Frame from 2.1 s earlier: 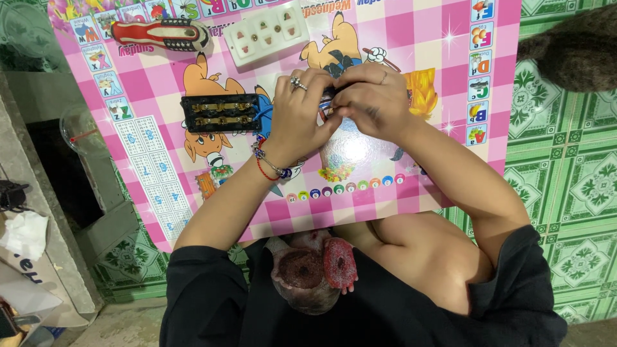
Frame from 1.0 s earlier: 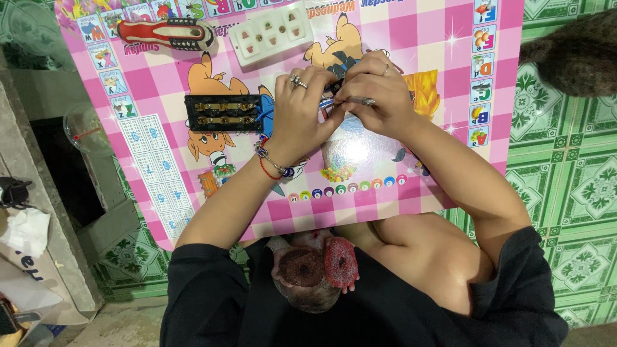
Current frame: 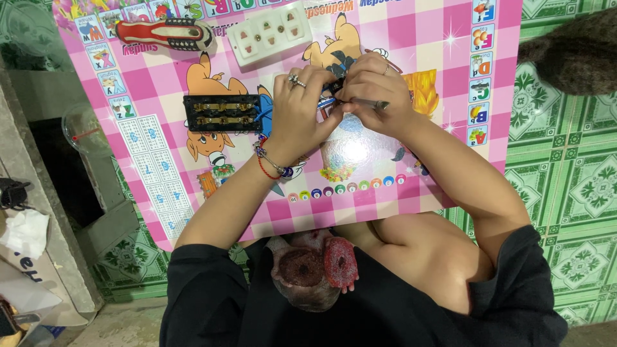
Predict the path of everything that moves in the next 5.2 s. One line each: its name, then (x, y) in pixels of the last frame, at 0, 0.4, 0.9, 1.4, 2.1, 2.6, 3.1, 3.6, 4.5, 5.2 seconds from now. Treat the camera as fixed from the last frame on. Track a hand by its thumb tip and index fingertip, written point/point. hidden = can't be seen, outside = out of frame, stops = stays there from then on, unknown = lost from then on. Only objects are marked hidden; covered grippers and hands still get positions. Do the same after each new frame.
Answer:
long thin metal tool: (366, 102) (371, 96) (358, 111) (363, 99) (411, 52) (408, 45) (405, 46) (404, 44) (395, 63) (388, 51)
black socket base with brass contacts and blue wires: (224, 113) (224, 113) (224, 113) (224, 113) (237, 111) (243, 108) stops
small black circuit breaker: (335, 86) (335, 86) (333, 87) (333, 87) (353, 84) (361, 79) stops
left hand: (347, 101)/(332, 82) (344, 101)/(332, 83) (352, 106)/(331, 83) (348, 101)/(332, 85) (345, 97)/(339, 88) (343, 93)/(331, 98) stops
right hand: (343, 109)/(341, 96) (354, 104)/(340, 94) (338, 106)/(338, 100) (344, 107)/(340, 96) (378, 80)/(369, 82) (388, 65)/(378, 72) (388, 64)/(379, 70) (387, 63)/(378, 68) (367, 78)/(372, 75) (376, 74)/(359, 68)

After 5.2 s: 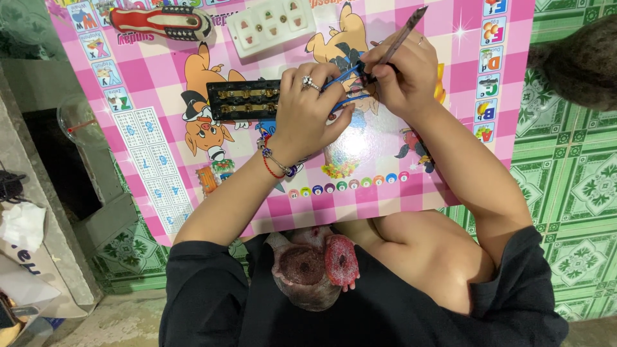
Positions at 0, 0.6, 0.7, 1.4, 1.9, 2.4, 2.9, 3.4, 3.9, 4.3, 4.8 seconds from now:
long thin metal tool: (396, 44) (423, 50) (420, 51) (415, 56) (410, 72) (423, 75) (426, 78) (423, 73) (416, 83) (430, 63) (417, 62)
left hand: (351, 100)/(337, 97) (344, 96)/(340, 90) (346, 97)/(351, 80) (341, 99)/(342, 83) (340, 99)/(343, 85) (336, 97)/(339, 82) (338, 98)/(345, 79) stops
right hand: (383, 69)/(364, 62) (381, 68)/(376, 67) (382, 71)/(376, 67) (391, 72)/(375, 57) (390, 78)/(391, 69) (394, 84)/(411, 75) (405, 74)/(419, 68) (411, 73)/(422, 56) (404, 88)/(417, 64) (422, 56)/(435, 43) (410, 62)/(420, 41)

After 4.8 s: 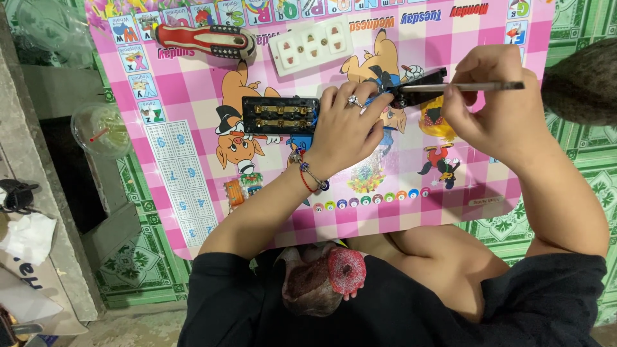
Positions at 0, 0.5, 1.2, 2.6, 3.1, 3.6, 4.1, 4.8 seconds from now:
long thin metal tool: (463, 87) (459, 92) (464, 95) (475, 123) (543, 117) (524, 84) (476, 135) (468, 137)
small black circuit breaker: (420, 89) (420, 89) (420, 89) (431, 107) (447, 99) (447, 99) (424, 123) (424, 121)
left hand: (378, 116)/(388, 97) (378, 116)/(388, 97) (378, 115)/(388, 98) (382, 111)/(383, 95) (379, 112)/(383, 98) (371, 108)/(383, 96) (387, 129)/(395, 100) (382, 124)/(378, 116)
right hand: (454, 86)/(468, 68) (448, 88)/(451, 91) (456, 97)/(465, 77) (459, 121)/(457, 122) (557, 115)/(547, 116) (514, 71)/(505, 80) (447, 136)/(457, 133) (449, 137)/(455, 125)

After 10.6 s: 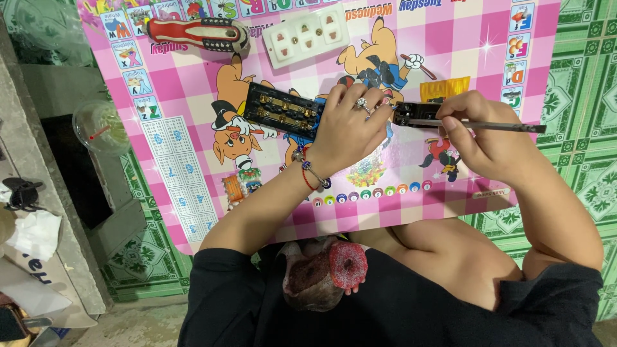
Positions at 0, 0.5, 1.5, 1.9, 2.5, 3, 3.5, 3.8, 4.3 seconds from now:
long thin metal tool: (477, 125) (478, 126) (478, 124) (479, 124) (481, 123) (451, 141) (478, 117) stops
left hand: (382, 113)/(380, 112) (382, 103)/(382, 105) (373, 121)/(386, 105) (376, 125)/(381, 110) (388, 116)/(382, 111) stops
right hand: (448, 120)/(447, 114) (449, 122)/(447, 114) (447, 119)/(445, 113) (448, 119)/(446, 111) (452, 118)/(443, 114) (421, 146)/(437, 134) (457, 121)/(441, 116) (460, 126)/(441, 118) (455, 125)/(437, 117)

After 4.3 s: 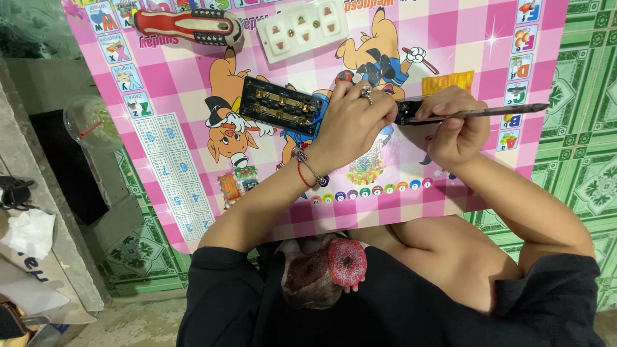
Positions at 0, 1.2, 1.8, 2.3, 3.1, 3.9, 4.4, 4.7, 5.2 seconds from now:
long thin metal tool: (479, 113) (478, 117) (482, 111) (476, 114) (458, 123) (474, 114) (472, 129) (470, 126) (476, 121)
left hand: (391, 112)/(387, 119) (386, 117)/(383, 118) (398, 120)/(390, 114) (387, 103)/(385, 105) (385, 99)/(399, 97) stops
right hand: (456, 126)/(438, 116) (437, 123)/(435, 112) (444, 120)/(438, 110) (440, 120)/(433, 112) (413, 123)/(430, 114) (444, 121)/(424, 114) (430, 134)/(423, 120) (432, 130)/(414, 118) (440, 125)/(419, 114)

